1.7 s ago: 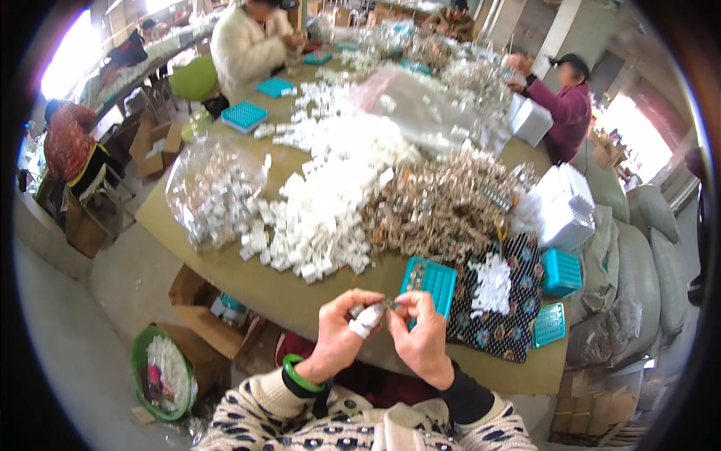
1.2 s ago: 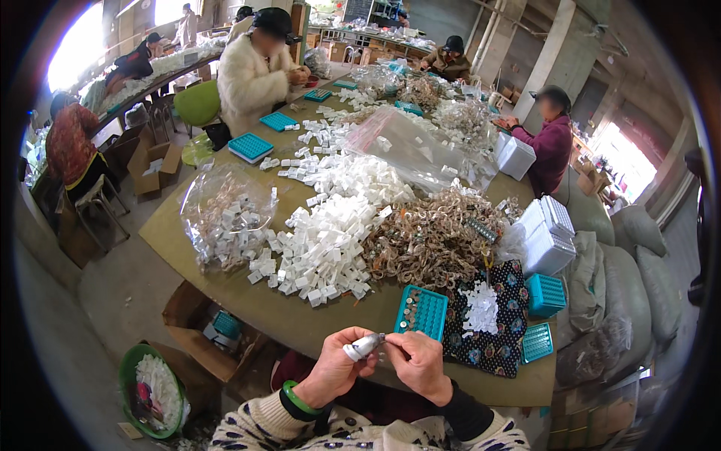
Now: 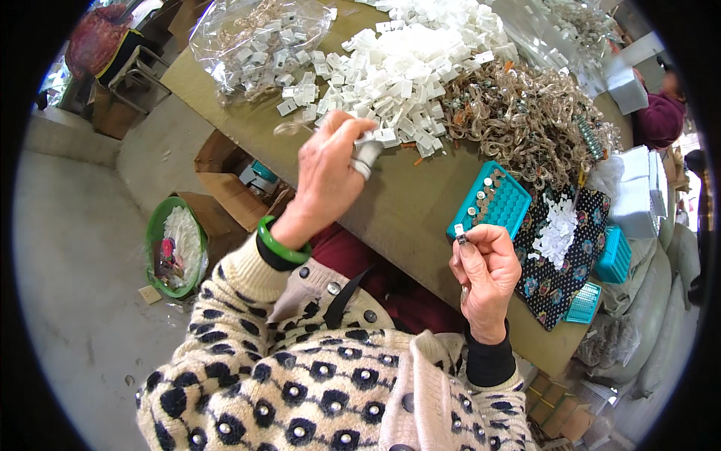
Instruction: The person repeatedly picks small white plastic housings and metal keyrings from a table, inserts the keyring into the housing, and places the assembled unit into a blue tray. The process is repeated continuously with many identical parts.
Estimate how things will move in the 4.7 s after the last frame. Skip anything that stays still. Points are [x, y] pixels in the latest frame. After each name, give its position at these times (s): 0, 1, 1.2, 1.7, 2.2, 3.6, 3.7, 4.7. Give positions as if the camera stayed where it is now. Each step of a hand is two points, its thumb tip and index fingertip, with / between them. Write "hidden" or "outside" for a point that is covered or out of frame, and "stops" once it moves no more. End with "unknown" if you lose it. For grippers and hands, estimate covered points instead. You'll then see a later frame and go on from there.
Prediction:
white hinged plastic housing: hidden [455, 198] [453, 199] [451, 197] [450, 201] [448, 226] [448, 228] [454, 210]
small metal module with coiled wire: [461, 236] [470, 226] [467, 225] [455, 225] hidden hidden hidden [444, 225]
left hand: [372, 150]/[375, 133] [433, 211]/[450, 187] [434, 215]/[446, 191] [444, 222]/[442, 201] [442, 207]/[450, 205] [432, 237]/[443, 219] [433, 238]/[443, 220] [447, 221]/[452, 206]
right hand: [461, 244]/[465, 238] [478, 228]/[481, 224] [473, 229]/[474, 227] [456, 234]/[462, 225] [460, 228]/[469, 226] [509, 186]/[506, 186] [510, 181]/[508, 181] [503, 187]/[504, 180]

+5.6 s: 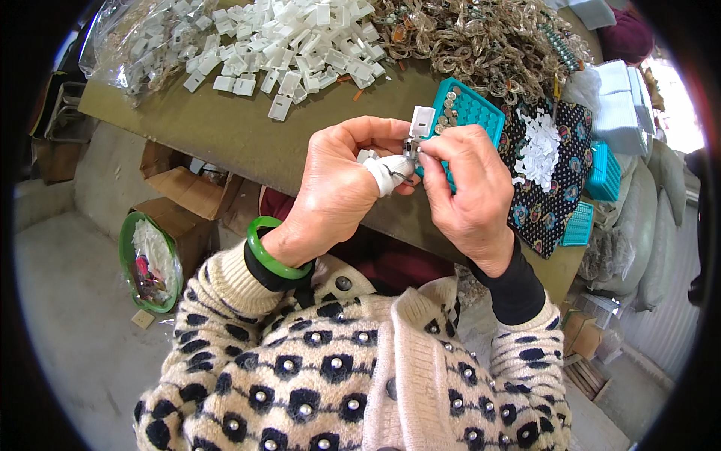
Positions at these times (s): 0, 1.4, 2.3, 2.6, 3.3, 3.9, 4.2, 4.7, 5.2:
white hinged plastic housing: [418, 134] [415, 128] [418, 139] [421, 148] [439, 161] [443, 163] [433, 182] [413, 173] [420, 184]
small metal module with coiled wire: [410, 150] [414, 149] [410, 169] [412, 180] [430, 179] [435, 174] [423, 216] [424, 219] [431, 198]
silver button battery: hidden hidden [419, 156] [415, 171] [433, 174] [438, 167] hidden hidden hidden
left hand: [411, 160]/[412, 129] [389, 137]/[407, 121] [393, 160]/[405, 141] [398, 167]/[408, 152] [413, 163]/[426, 150] [419, 162]/[427, 152] [415, 169]/[421, 167] [386, 168]/[401, 147] [398, 178]/[416, 160]
right hand: [431, 154]/[433, 146] [467, 115]/[467, 105] [425, 155]/[433, 148] [422, 173]/[431, 158] [455, 149]/[457, 131] [439, 176]/[452, 149] [420, 186]/[433, 157] [444, 207]/[456, 171] [522, 182]/[524, 177]

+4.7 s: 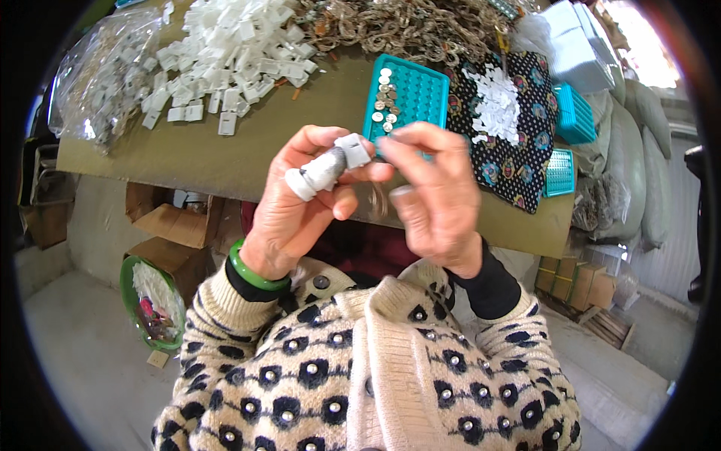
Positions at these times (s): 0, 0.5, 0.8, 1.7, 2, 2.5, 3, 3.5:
white hinged plastic housing: [353, 151] [364, 161] [378, 162] [372, 168] [364, 173] [344, 158] [347, 147] [348, 143]
small metal module with coiled wire: [375, 194] [378, 172] hidden hidden hidden hidden [354, 164] [356, 172]
small white plastic tab: hidden hidden [491, 140] [378, 163] [371, 166] [352, 150] hidden hidden
left hand: [324, 153]/[338, 130] [339, 160]/[356, 139] [354, 160]/[372, 136] [347, 158]/[371, 146] [342, 164]/[360, 153] [332, 153]/[344, 142] [335, 143]/[341, 137] [337, 143]/[345, 135]
right hand: [396, 178]/[396, 139] [487, 141]/[488, 135] [493, 143]/[493, 138] [393, 166]/[385, 158] [385, 170]/[380, 159] [370, 142]/[370, 137] [335, 15]/[353, 12] [377, 6]/[381, 15]

